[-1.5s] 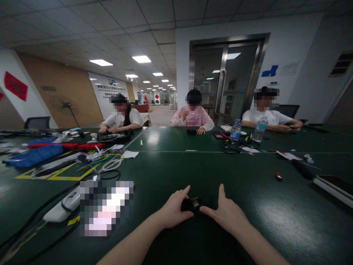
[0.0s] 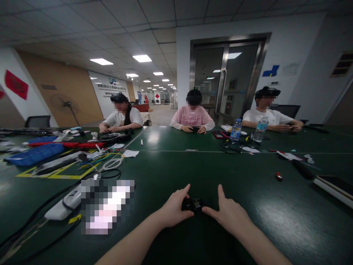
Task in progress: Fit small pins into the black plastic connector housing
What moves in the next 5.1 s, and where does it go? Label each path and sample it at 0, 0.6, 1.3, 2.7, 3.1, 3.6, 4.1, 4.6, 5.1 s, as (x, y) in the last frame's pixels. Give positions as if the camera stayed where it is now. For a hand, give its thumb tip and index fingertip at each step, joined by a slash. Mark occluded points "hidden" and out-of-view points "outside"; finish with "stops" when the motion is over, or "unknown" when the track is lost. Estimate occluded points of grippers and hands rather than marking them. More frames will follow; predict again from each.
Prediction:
small metal pin insert: (196, 205) (196, 205) (196, 200) (222, 185) (225, 183) (221, 185) (209, 190) (195, 201) (196, 203)
left hand: (192, 216)/(189, 184) (193, 216)/(196, 201) (193, 216)/(194, 199) (191, 212)/(193, 194) stops
right hand: (205, 207)/(220, 185) (201, 213)/(195, 202) (201, 211)/(194, 204) (224, 185)/(221, 180) (228, 183)/(224, 179) (223, 184)/(219, 180) (210, 193)/(208, 185) (201, 209)/(194, 201) (201, 212)/(195, 194)

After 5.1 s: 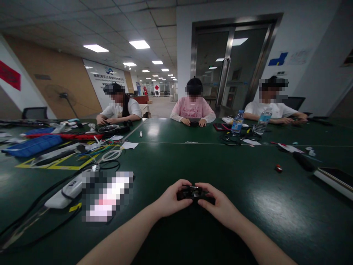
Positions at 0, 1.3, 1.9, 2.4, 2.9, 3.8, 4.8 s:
right hand: (200, 202)/(195, 185) (200, 198)/(195, 187) (201, 199)/(195, 188) (202, 197)/(197, 185) (200, 196)/(197, 187) (201, 199)/(194, 192) (200, 202)/(193, 193)

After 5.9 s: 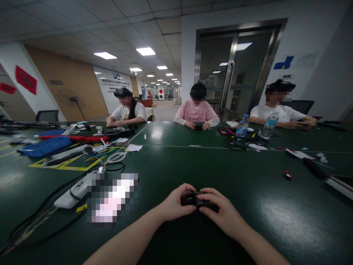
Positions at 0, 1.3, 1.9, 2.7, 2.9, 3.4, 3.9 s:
small metal pin insert: (199, 199) (219, 182) (229, 177) (221, 183) (215, 186) (201, 196) (200, 198)
right hand: (203, 208)/(196, 198) (221, 186)/(218, 175) (232, 180)/(227, 172) (222, 186)/(219, 178) (216, 190)/(213, 183) (205, 203)/(199, 196) (206, 205)/(201, 188)

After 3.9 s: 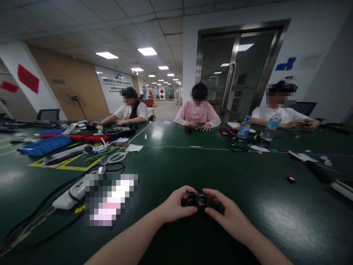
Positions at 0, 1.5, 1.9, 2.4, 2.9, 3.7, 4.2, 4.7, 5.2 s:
right hand: (207, 208)/(202, 191) (207, 206)/(203, 192) (206, 204)/(203, 192) (207, 206)/(203, 192) (207, 207)/(203, 192) (206, 207)/(200, 199) (207, 207)/(200, 199) (206, 209)/(200, 199) (204, 213)/(199, 204)

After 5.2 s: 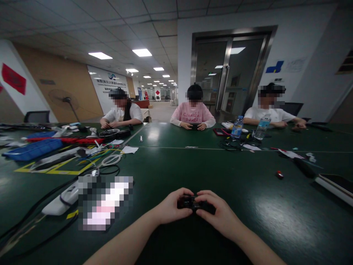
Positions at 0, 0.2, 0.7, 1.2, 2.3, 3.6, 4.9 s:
small metal pin insert: (195, 205) (196, 206) (205, 194) (219, 183) (221, 183) (198, 197) (196, 200)
right hand: (200, 212)/(194, 203) (199, 213)/(194, 204) (207, 198)/(204, 190) (219, 187)/(218, 181) (223, 186)/(220, 177) (201, 203)/(199, 196) (202, 206)/(197, 194)

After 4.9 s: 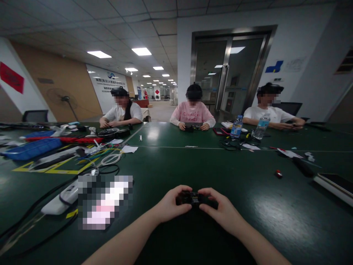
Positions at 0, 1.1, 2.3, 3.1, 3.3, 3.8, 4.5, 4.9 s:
left hand: (190, 209)/(192, 191) (190, 205)/(194, 194) (189, 206)/(194, 194) (190, 206)/(197, 200) (189, 206)/(197, 200) (189, 207)/(191, 185) (192, 212)/(193, 196) (192, 211)/(194, 196)

